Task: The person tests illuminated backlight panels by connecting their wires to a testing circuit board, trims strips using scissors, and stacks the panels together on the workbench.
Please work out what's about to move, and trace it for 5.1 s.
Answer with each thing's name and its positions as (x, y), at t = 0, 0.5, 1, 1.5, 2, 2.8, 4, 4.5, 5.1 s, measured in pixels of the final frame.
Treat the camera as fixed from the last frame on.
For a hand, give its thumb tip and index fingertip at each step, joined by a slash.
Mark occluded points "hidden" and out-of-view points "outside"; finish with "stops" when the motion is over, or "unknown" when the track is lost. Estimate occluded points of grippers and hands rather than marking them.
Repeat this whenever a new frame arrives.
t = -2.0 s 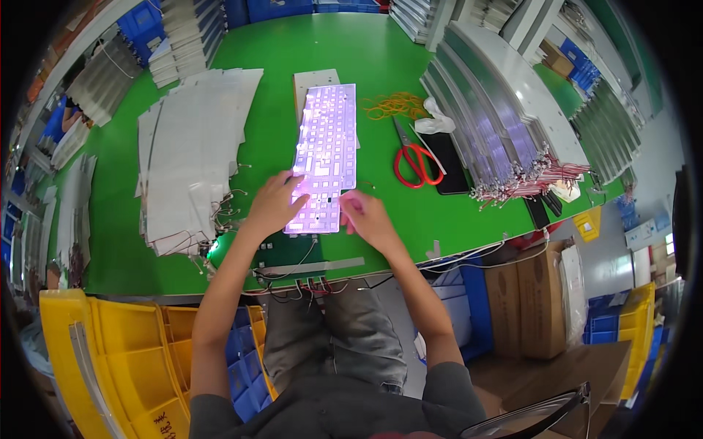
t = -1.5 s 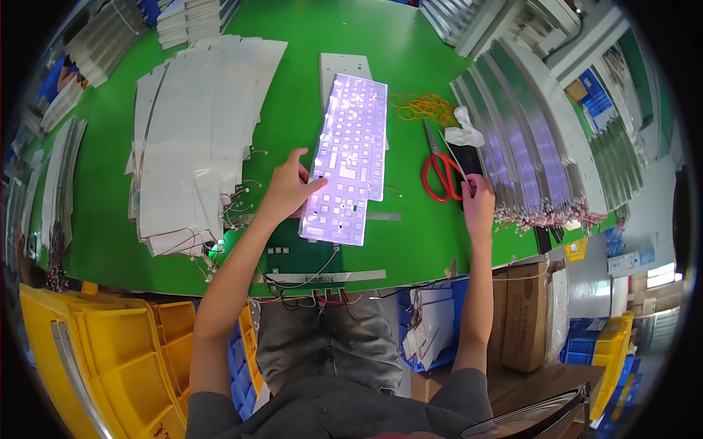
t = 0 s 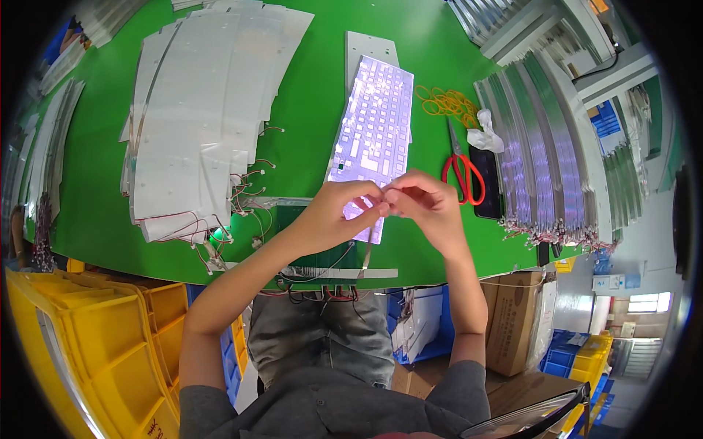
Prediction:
red-handled scissors: (459, 162) (459, 161) (471, 169) (415, 221) (403, 226) (420, 214) (406, 215) (403, 214) (421, 207)
narrow silver tape strip: (369, 241) (310, 121) (330, 134) (350, 148) (358, 157) (342, 147) (362, 156) (361, 161) hidden
left hand: (386, 209)/(385, 206) (312, 130)/(315, 158) (328, 141)/(340, 156) (344, 155)/(346, 180) (351, 163)/(351, 186) (341, 152)/(345, 175) (355, 164)/(363, 182) (353, 169)/(360, 185) (340, 142)/(348, 145)
right hand: (391, 196)/(388, 189) (464, 186)/(475, 179) (465, 179)/(457, 191) (406, 246)/(415, 235) (399, 253)/(406, 246) (409, 238)/(420, 231) (401, 246)/(413, 227) (401, 244)/(410, 229) (418, 233)/(439, 211)

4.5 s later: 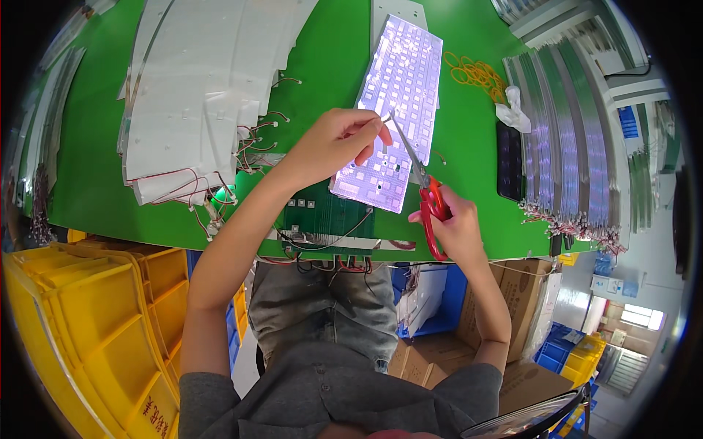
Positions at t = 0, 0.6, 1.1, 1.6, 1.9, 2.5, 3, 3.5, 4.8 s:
illuminated keyboard backlight panel: (395, 105) (395, 105) (395, 105) (407, 109) (405, 113) (396, 113) (392, 94) (425, 59) (418, 55)
red-handled scissors: (426, 183) (443, 177) (441, 173) (445, 178) (465, 184) (477, 127) (481, 132) stops
narrow silver tape strip: (383, 122) hidden hidden (500, 132) stops
left hand: (378, 128)/(384, 147) (367, 97)/(374, 102) (493, 104)/(495, 87) (400, 146)/(408, 127) (400, 145)/(411, 126) (348, 130)/(345, 109) (355, 129)/(350, 116) stops
right hand: (420, 215)/(431, 200) (439, 205)/(462, 184) (444, 203)/(468, 184) (451, 206)/(473, 192) (470, 207)/(487, 198) (467, 150)/(482, 144) (420, 112)/(437, 95) (433, 107)/(451, 89) (476, 114)/(460, 111)

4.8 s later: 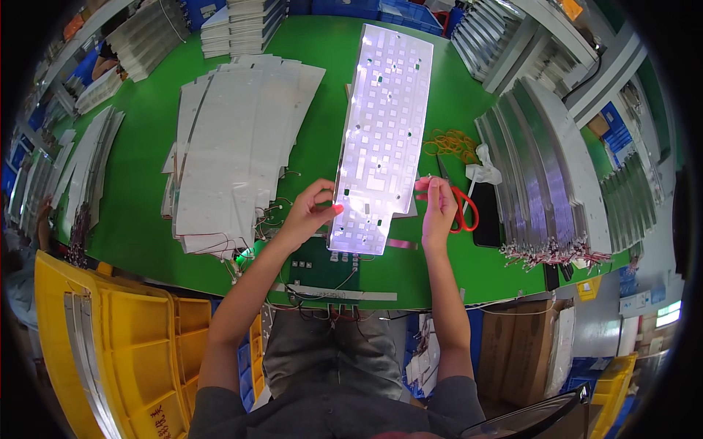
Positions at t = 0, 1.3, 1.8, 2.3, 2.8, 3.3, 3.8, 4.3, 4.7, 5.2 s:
illuminated keyboard backlight panel: (381, 143) (358, 173) stops
small silver tape piece: hidden hidden hidden (359, 224) (358, 225) (360, 221) (352, 244) (342, 270) (334, 293) (349, 256)
left hand: (341, 209)/(339, 194) (352, 224)/(357, 212) (353, 227)/(355, 220) (352, 230)/(356, 221) (353, 231)/(358, 222) (343, 228)/(347, 218) (226, 337)/(225, 330) (320, 313)/(321, 304) (306, 299)/(329, 297) (311, 299)/(335, 288)
right hand: (435, 180)/(424, 180) (362, 217)/(355, 224) (361, 225)/(358, 225) (363, 224)/(360, 228) (363, 224)/(360, 228) (370, 224)/(361, 221) (351, 255)/(337, 232) (338, 306)/(323, 276) (349, 293)/(343, 269) (356, 259)/(368, 255)

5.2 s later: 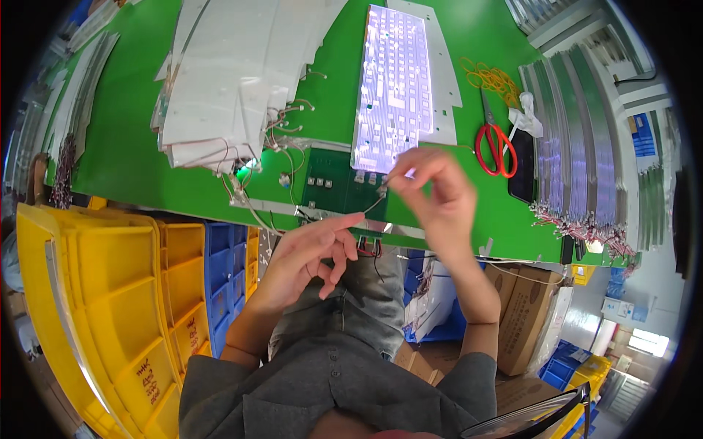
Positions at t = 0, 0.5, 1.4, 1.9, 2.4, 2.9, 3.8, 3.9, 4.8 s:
left hand: (331, 232)/(359, 218) (272, 223)/(275, 211) (269, 237)/(272, 223) (268, 239)/(271, 225) (267, 239)/(272, 224) (271, 235)/(273, 222) (279, 207)/(289, 197) (281, 198)/(290, 191) (286, 182)/(294, 180)
right hand: (394, 184)/(412, 182) (374, 36)/(376, 30) (365, 47)/(368, 43) (365, 47)/(370, 44) (363, 49)/(368, 44) (365, 40)/(371, 30) (399, 44)/(401, 42) (408, 86)/(407, 83) (426, 172)/(425, 167)

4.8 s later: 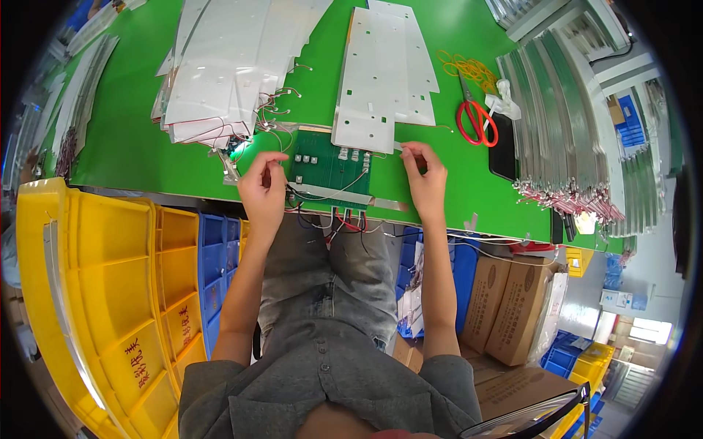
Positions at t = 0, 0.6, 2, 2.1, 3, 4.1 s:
left hand: (277, 161)/(284, 160) (289, 169)/(293, 147) (289, 172)/(295, 159) (289, 172)/(294, 158) (300, 153)/(307, 142) (375, 140)/(379, 116)
right hand: (407, 152)/(407, 147) (401, 134)/(381, 112) (377, 157)/(377, 152) (377, 157)/(377, 152) (383, 164)/(378, 154) (403, 139)/(405, 128)

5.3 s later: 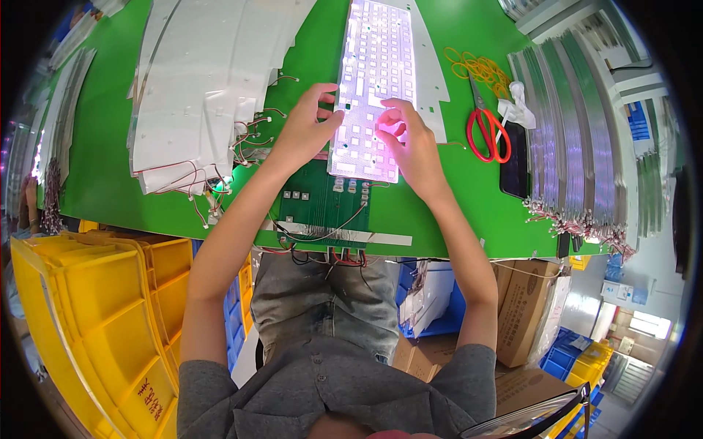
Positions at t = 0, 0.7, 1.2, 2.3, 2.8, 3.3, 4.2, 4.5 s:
small silver tape piece: hidden hidden hidden (377, 128) hidden hidden (384, 134) (390, 139)
left hand: (344, 115)/(337, 90) (343, 115)/(339, 94) (366, 132)/(374, 120) (371, 134)/(377, 123) (375, 140)/(381, 131) (374, 147)/(377, 140) (370, 139)/(372, 128) (231, 251)/(225, 244)
right hand: (381, 132)/(386, 106) (379, 131)/(382, 110) (379, 131)/(379, 110) (391, 132)/(386, 116) (386, 136)/(383, 121) (385, 142)/(380, 125) (394, 134)/(385, 123) (397, 139)/(390, 121)

